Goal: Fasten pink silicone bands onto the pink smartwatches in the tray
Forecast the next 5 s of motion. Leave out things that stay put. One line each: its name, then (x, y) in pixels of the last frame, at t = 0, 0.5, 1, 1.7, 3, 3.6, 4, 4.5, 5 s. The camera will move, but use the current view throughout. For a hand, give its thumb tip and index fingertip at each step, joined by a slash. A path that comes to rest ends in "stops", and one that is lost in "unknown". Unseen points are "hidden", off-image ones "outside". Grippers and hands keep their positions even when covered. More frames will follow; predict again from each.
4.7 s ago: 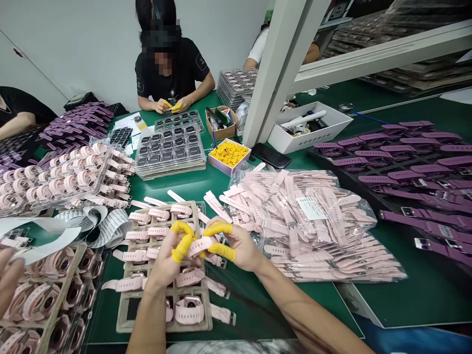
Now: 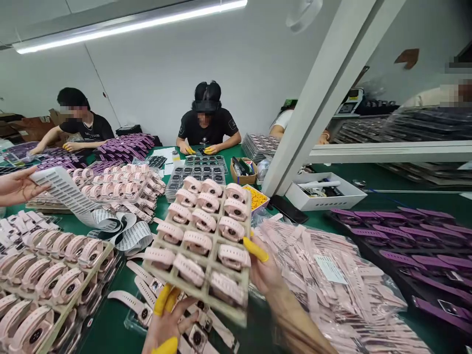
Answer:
pink smartwatch: (159, 259) (173, 189) stops
beige tray of pink watches: (203, 239) (195, 177) (195, 181) (196, 177) stops
pink smartwatch: hidden (207, 241) (207, 241) (213, 233) (235, 263) (240, 262) (241, 261) (237, 257) (226, 256)
right hand: (244, 239)/(237, 223) (210, 165)/(209, 163) (213, 173)/(212, 173) (218, 242)/(220, 245) (244, 248)/(237, 237) (245, 243)/(244, 244) (241, 245)/(243, 244) (234, 249)/(237, 246) (224, 259)/(224, 251)

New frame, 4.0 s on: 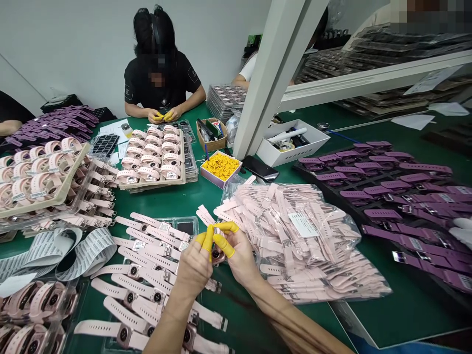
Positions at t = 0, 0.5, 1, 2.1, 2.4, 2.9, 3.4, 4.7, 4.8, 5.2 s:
pink smartwatch: (218, 250) (214, 245) (201, 246) (194, 249) (194, 251) (210, 240) (201, 246) (207, 247) stops
left hand: (205, 247)/(212, 226) (211, 253)/(211, 228) (169, 229)/(177, 223) (180, 226)/(185, 221) (189, 233)/(192, 223) (207, 251)/(207, 227) (190, 241)/(190, 223) (201, 242)/(199, 246) (200, 241)/(199, 246) (205, 245)/(202, 249)
right hand: (215, 236)/(217, 230) (208, 241)/(211, 233) (200, 250)/(199, 242) (200, 258)/(196, 253) (198, 259)/(193, 256) (214, 235)/(215, 228) (204, 252)/(201, 243) (206, 254)/(203, 234) (207, 252)/(204, 238) (205, 251)/(203, 244)

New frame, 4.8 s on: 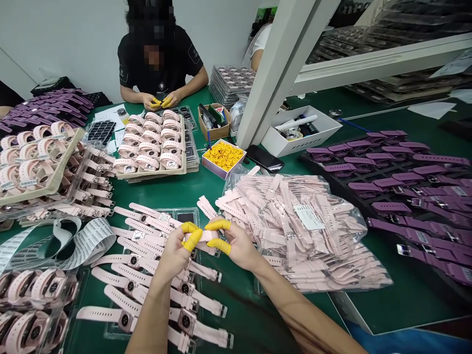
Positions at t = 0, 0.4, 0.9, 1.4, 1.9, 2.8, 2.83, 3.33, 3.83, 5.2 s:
pink smartwatch: (209, 238) (208, 240) (209, 247) (208, 246) (204, 244) (188, 216) (187, 215) (183, 218) stops
pink smartwatch: (163, 217) (163, 217) (163, 217) (163, 217) (163, 217) (163, 217) (163, 217) (163, 217) (159, 228) (207, 243)
left hand: (200, 233)/(199, 237) (206, 236)/(202, 241) (211, 248)/(196, 237) (207, 242)/(192, 237) (205, 238)/(193, 232) (189, 210)/(190, 210) (189, 209)/(190, 210) (166, 206)/(174, 200) (130, 214)/(143, 215) (199, 239)/(208, 223)
right hand: (208, 244)/(205, 229) (206, 243)/(204, 236) (215, 251)/(204, 240) (208, 254)/(204, 241) (205, 249)/(202, 239) (209, 230)/(208, 211) (209, 231)/(208, 211) (208, 233)/(205, 214) (208, 236)/(204, 219) (219, 234)/(210, 225)

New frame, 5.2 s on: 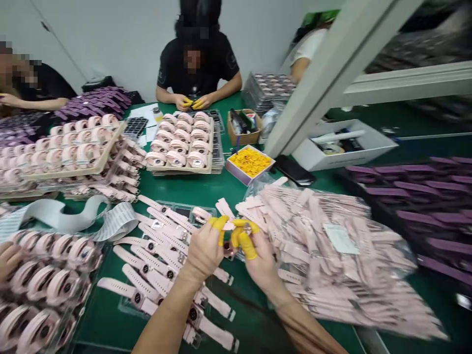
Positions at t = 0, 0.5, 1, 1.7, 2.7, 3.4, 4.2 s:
pink smartwatch: (229, 239) (241, 239) (243, 240) (232, 231) (242, 232) (235, 234) (241, 233)
left hand: (218, 235)/(229, 222) (218, 236)/(229, 224) (223, 234)/(228, 235) (199, 214)/(205, 207) (230, 240)/(233, 220) (217, 231)/(220, 240) (223, 230)/(221, 238)
right hand: (241, 233)/(232, 224) (238, 233)/(235, 225) (235, 230)/(235, 227) (221, 238)/(221, 230) (238, 231)/(237, 222) (226, 245)/(226, 231) (231, 244)/(229, 224)

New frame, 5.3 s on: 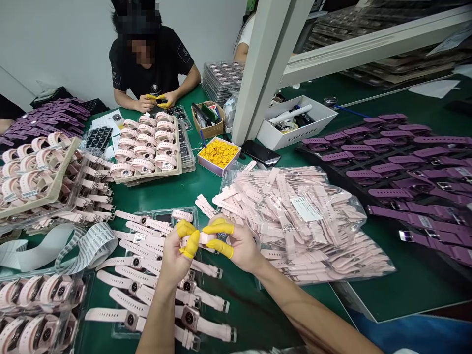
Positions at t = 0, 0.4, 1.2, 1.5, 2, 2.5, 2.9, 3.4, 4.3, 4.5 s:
pink smartwatch: (206, 239) (207, 239) (205, 244) (202, 244) (199, 241) (181, 249) (154, 221) (154, 226) (132, 241) (132, 241)
pink smartwatch: (144, 220) (144, 220) (144, 220) (144, 220) hidden hidden hidden hidden (114, 229) (120, 236)
left hand: (198, 234)/(197, 243) (194, 232)/(199, 229) (208, 241)/(192, 239) (199, 237)/(192, 230) (198, 230)/(196, 225) (179, 230)/(182, 231) (162, 211)/(164, 212) (161, 218)/(163, 220) (95, 238)/(108, 235) (97, 250)/(113, 246)
right hand: (208, 244)/(202, 234) (217, 234)/(208, 226) (204, 249)/(200, 235) (203, 248)/(200, 234) (206, 244)/(206, 230) unknown

